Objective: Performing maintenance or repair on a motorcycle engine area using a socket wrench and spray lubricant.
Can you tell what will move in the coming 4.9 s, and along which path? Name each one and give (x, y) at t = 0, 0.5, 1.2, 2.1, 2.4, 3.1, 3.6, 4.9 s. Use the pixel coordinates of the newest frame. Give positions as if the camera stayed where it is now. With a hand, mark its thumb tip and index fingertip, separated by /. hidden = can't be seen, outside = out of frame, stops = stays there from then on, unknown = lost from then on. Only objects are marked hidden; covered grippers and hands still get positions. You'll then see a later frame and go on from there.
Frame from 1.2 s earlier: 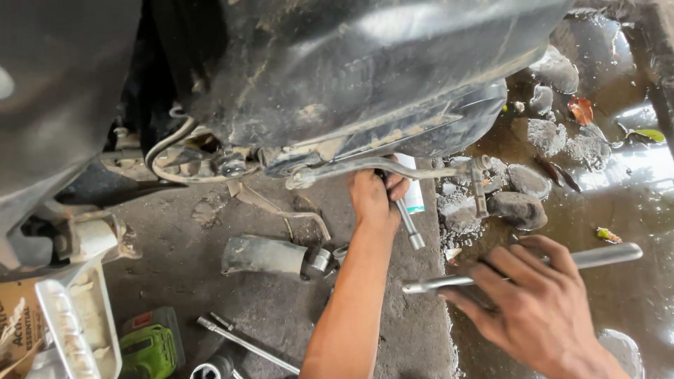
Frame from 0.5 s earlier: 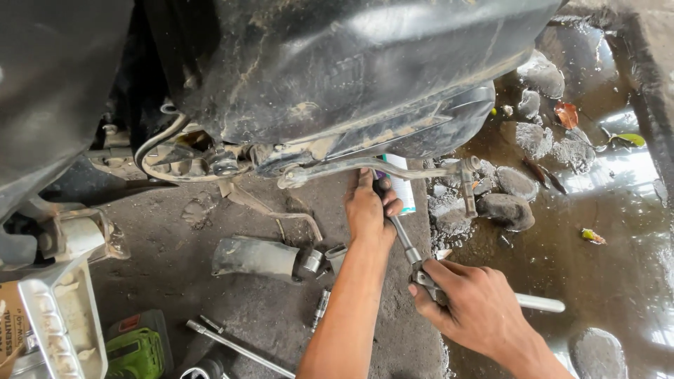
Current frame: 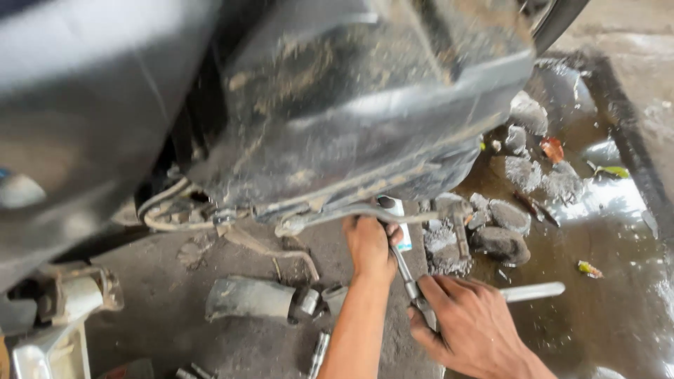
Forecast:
long chrome ratchet wrench: (490, 297) (517, 308) (503, 280) (450, 263) (423, 284) (498, 297) (495, 297) (451, 307)
chrome socket extension bar: (400, 263) (408, 258) (390, 261) (404, 244) (403, 250) (398, 252) (398, 242) (396, 239)
left hand: (378, 214)/(379, 211) (374, 199)/(364, 202) (376, 201)/(378, 192) (387, 199)/(381, 201) (384, 205)/(381, 204) (378, 198)/(373, 202) (373, 190)/(373, 192) (368, 193)/(349, 203)
right hand: (408, 311)/(430, 298) (413, 298)/(441, 295) (398, 304)/(420, 291) (402, 280)/(423, 284) (400, 286)/(413, 299) (400, 287)/(427, 286) (410, 275)/(425, 276) (402, 273)/(415, 286)

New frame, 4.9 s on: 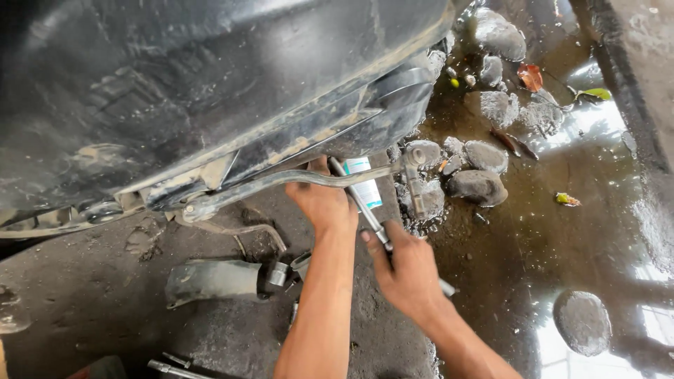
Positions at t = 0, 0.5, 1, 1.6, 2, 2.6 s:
long chrome ratchet wrench: (421, 268) (377, 275) (365, 299) (343, 293) (321, 279) (407, 275)
chrome socket extension bar: (360, 203) (349, 197) (350, 196) (347, 192) (354, 184) (350, 195)
left hand: (324, 155)/(306, 169) (317, 156)/(303, 162) (317, 165)/(309, 169) (323, 328)/(326, 319) (285, 309)/(275, 294) (426, 291)/(384, 234)
right hand: (367, 239)/(384, 250) (363, 233)/(369, 257) (361, 218)/(356, 238) (362, 221)/(362, 246) (360, 230)/(364, 191) (359, 234)/(363, 197)

